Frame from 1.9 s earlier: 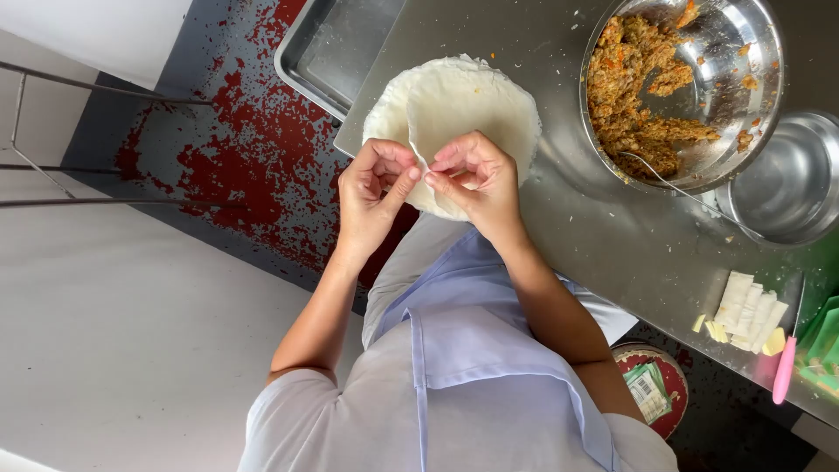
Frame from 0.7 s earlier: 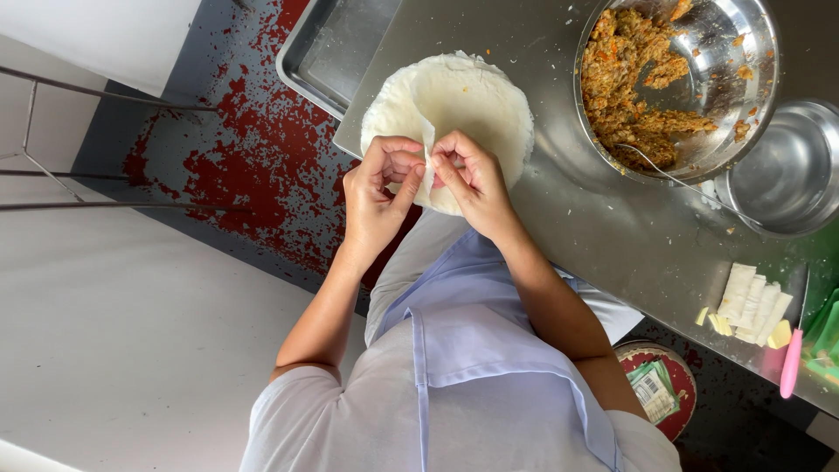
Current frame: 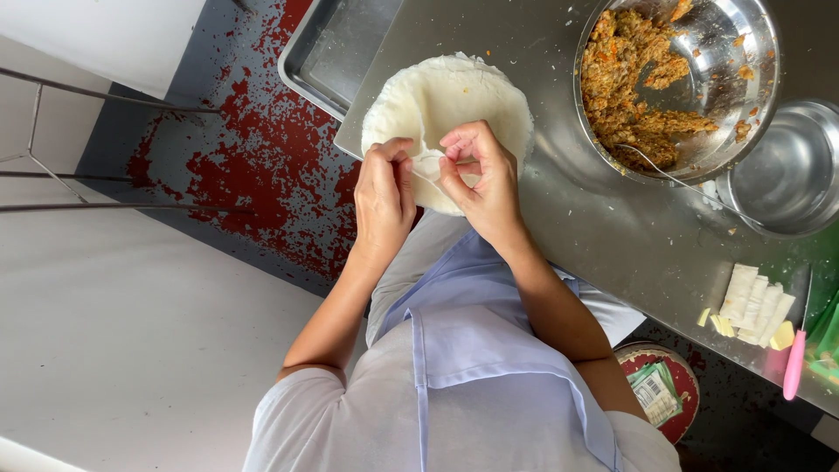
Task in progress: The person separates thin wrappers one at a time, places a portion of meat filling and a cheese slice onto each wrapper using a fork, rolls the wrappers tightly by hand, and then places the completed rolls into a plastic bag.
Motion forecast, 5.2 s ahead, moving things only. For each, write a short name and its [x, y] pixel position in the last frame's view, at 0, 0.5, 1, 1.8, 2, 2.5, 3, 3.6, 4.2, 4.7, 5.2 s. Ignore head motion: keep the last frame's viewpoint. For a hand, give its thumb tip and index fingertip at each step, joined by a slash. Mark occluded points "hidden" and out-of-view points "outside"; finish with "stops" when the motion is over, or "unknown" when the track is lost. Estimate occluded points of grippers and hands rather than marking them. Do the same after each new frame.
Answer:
thin round wrapper: [433, 155] [429, 153] [435, 145] [471, 163] [477, 178] [600, 258] [661, 257] [661, 257] [661, 257] [631, 267] [514, 191]
left hand: [405, 155]/[407, 146] [423, 149]/[398, 123] [405, 153]/[393, 127] [447, 157]/[475, 148] [449, 136]/[460, 115] [613, 78]/[583, 52] [595, 95]/[589, 46] [594, 98]/[587, 54] [604, 109]/[595, 62] [579, 115]/[566, 88] [485, 189]/[495, 108]
right hand: [443, 160]/[447, 145] [444, 157]/[439, 162] [461, 130]/[473, 146] [471, 152]/[501, 118] [517, 155]/[523, 131] [697, 244]/[712, 221] [771, 235]/[765, 235] [771, 242]/[774, 248] [770, 249]/[771, 250] [674, 261]/[682, 251] [545, 203]/[556, 135]

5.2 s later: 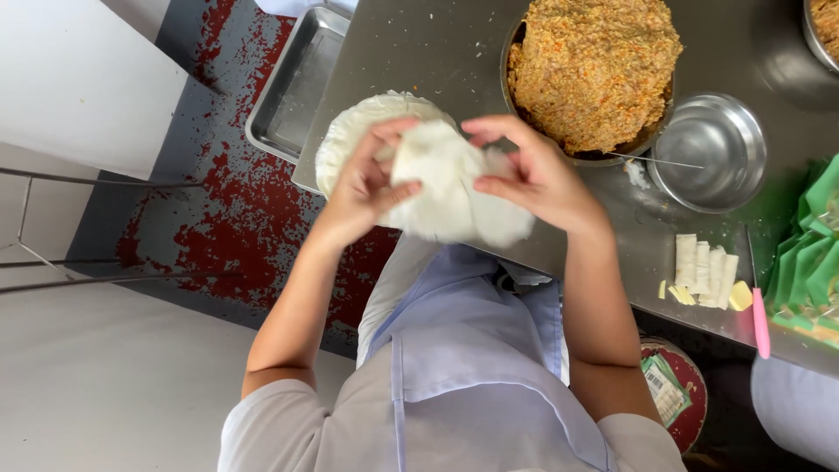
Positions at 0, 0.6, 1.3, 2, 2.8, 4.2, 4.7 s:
thin round wrapper: [452, 186] [431, 168] [437, 167] [437, 190] [400, 161] [407, 177] [334, 204]
torn thin wrapper: hidden hidden hidden hidden [483, 153] [464, 157] [482, 147]
left hand: [421, 185]/[414, 114] [419, 135]/[407, 135] [379, 121]/[395, 133] [448, 181]/[431, 139] [350, 133]/[362, 134] [339, 202]/[348, 209] [294, 204]/[305, 212]
right hand: [474, 187]/[470, 128] [459, 133]/[459, 132] [517, 110]/[513, 114] [447, 145]/[448, 137] [500, 134]/[497, 134] [494, 161]/[476, 170] [532, 154]/[514, 156]

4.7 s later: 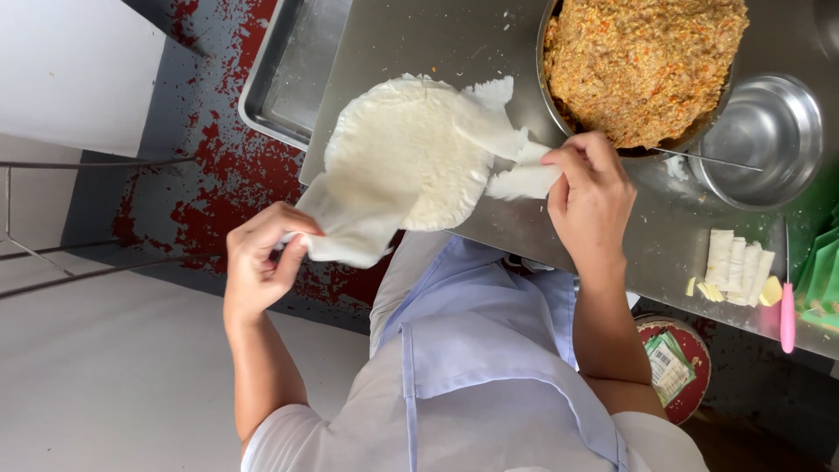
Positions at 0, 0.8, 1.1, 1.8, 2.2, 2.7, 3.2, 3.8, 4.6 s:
thin round wrapper: [351, 220] [483, 240] [572, 225] [596, 212] [585, 211] [586, 209] [586, 210] [591, 214] [640, 333]
torn thin wrapper: [505, 142] [420, 51] stops
left hand: [312, 231]/[325, 239] [471, 200]/[477, 220] [546, 219]/[555, 193] [530, 213]/[546, 223] [590, 267]/[596, 189] [587, 270]/[593, 189] [587, 271]/[592, 191] [565, 274]/[581, 209] [603, 320]/[626, 281]
right hand: [570, 164]/[550, 168] [528, 258]/[482, 172] [601, 213]/[613, 203] [667, 261]/[639, 251] [614, 231]/[615, 220] [611, 228]/[609, 225] [607, 224]/[609, 228] [597, 276]/[619, 253] [707, 303]/[694, 294]

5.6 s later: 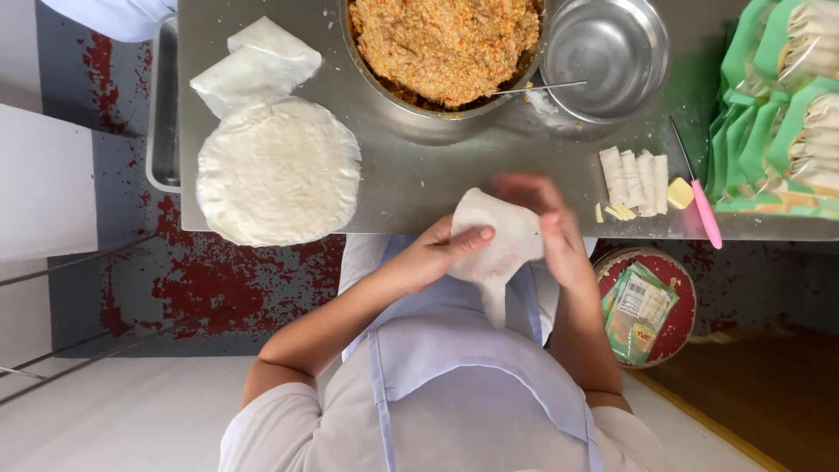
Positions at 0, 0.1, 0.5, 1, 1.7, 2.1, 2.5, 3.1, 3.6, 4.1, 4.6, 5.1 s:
thin round wrapper: [494, 243] [489, 240] [483, 161] [473, 173] [476, 180] stops
metal fork: [531, 89] [531, 89] [531, 89] [531, 89] [531, 89] [531, 89] [531, 89] [525, 93] outside [552, 38] [556, 59] outside
left hand: [495, 234]/[508, 231] [482, 230]/[494, 230] [453, 194]/[466, 196] [456, 228]/[450, 231] [444, 176]/[446, 154] [439, 177]/[442, 154] [437, 175]/[440, 155] [439, 171]/[432, 127] [436, 165]/[434, 123] stops
right hand: [562, 217]/[503, 178] [526, 231]/[502, 208] [546, 190]/[542, 194] [527, 229]/[516, 240] [443, 173]/[444, 134] [556, 110]/[569, 97] [531, 148]/[521, 125] [570, 96]/[544, 91] outside [544, 41]/[557, 31] [537, 64]/[556, 53] outside

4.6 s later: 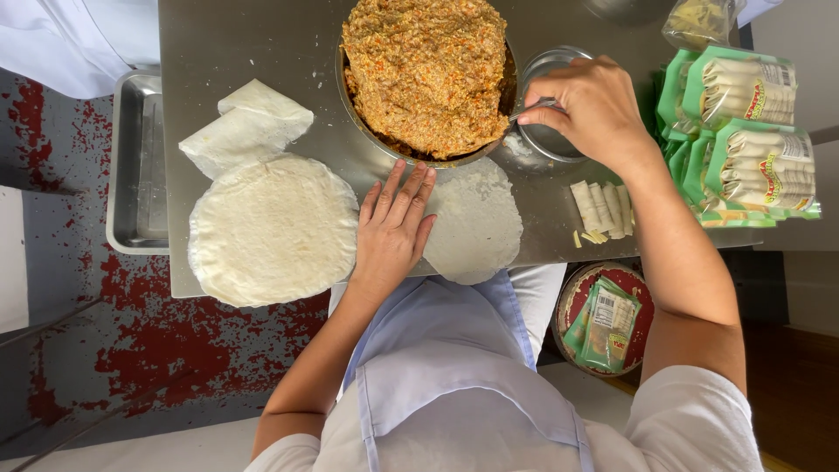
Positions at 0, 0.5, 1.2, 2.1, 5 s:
metal fork: [527, 111] [507, 62] [521, 17] [409, 102] hidden
right hand: [516, 119]/[531, 109] [502, 61]/[513, 60] outside/[561, 4] [441, 104]/[422, 103] [622, 68]/[603, 69]

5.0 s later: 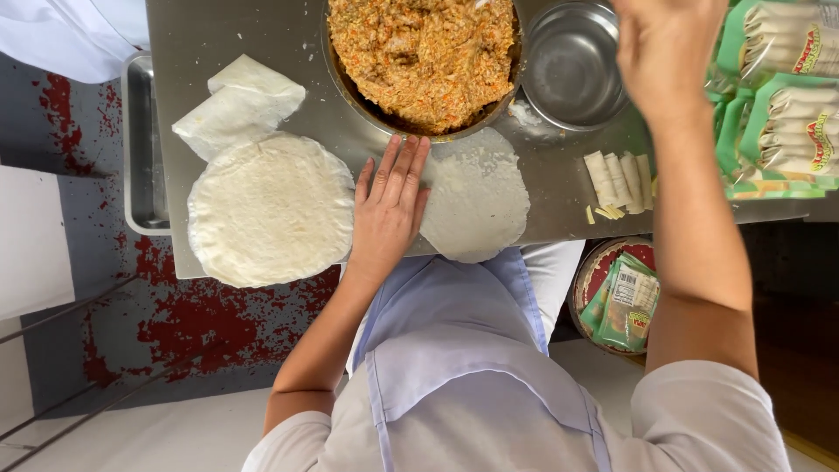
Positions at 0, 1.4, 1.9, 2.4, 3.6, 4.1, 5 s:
metal fork: hidden [516, 31] [524, 43] [540, 21] [512, 221] [515, 217] [514, 76]
left hand: [426, 183]/[424, 143] [425, 187]/[424, 146] [426, 187]/[424, 147] [425, 188]/[424, 147] [446, 253]/[448, 248] [444, 254]/[448, 247] [446, 254]/[454, 245]
right hand: [638, 8]/[616, 10] [532, 16]/[531, 39] [542, 31]/[552, 51] [551, 18]/[555, 23] [538, 219]/[536, 226] [537, 219]/[535, 225] [590, 161]/[587, 145]

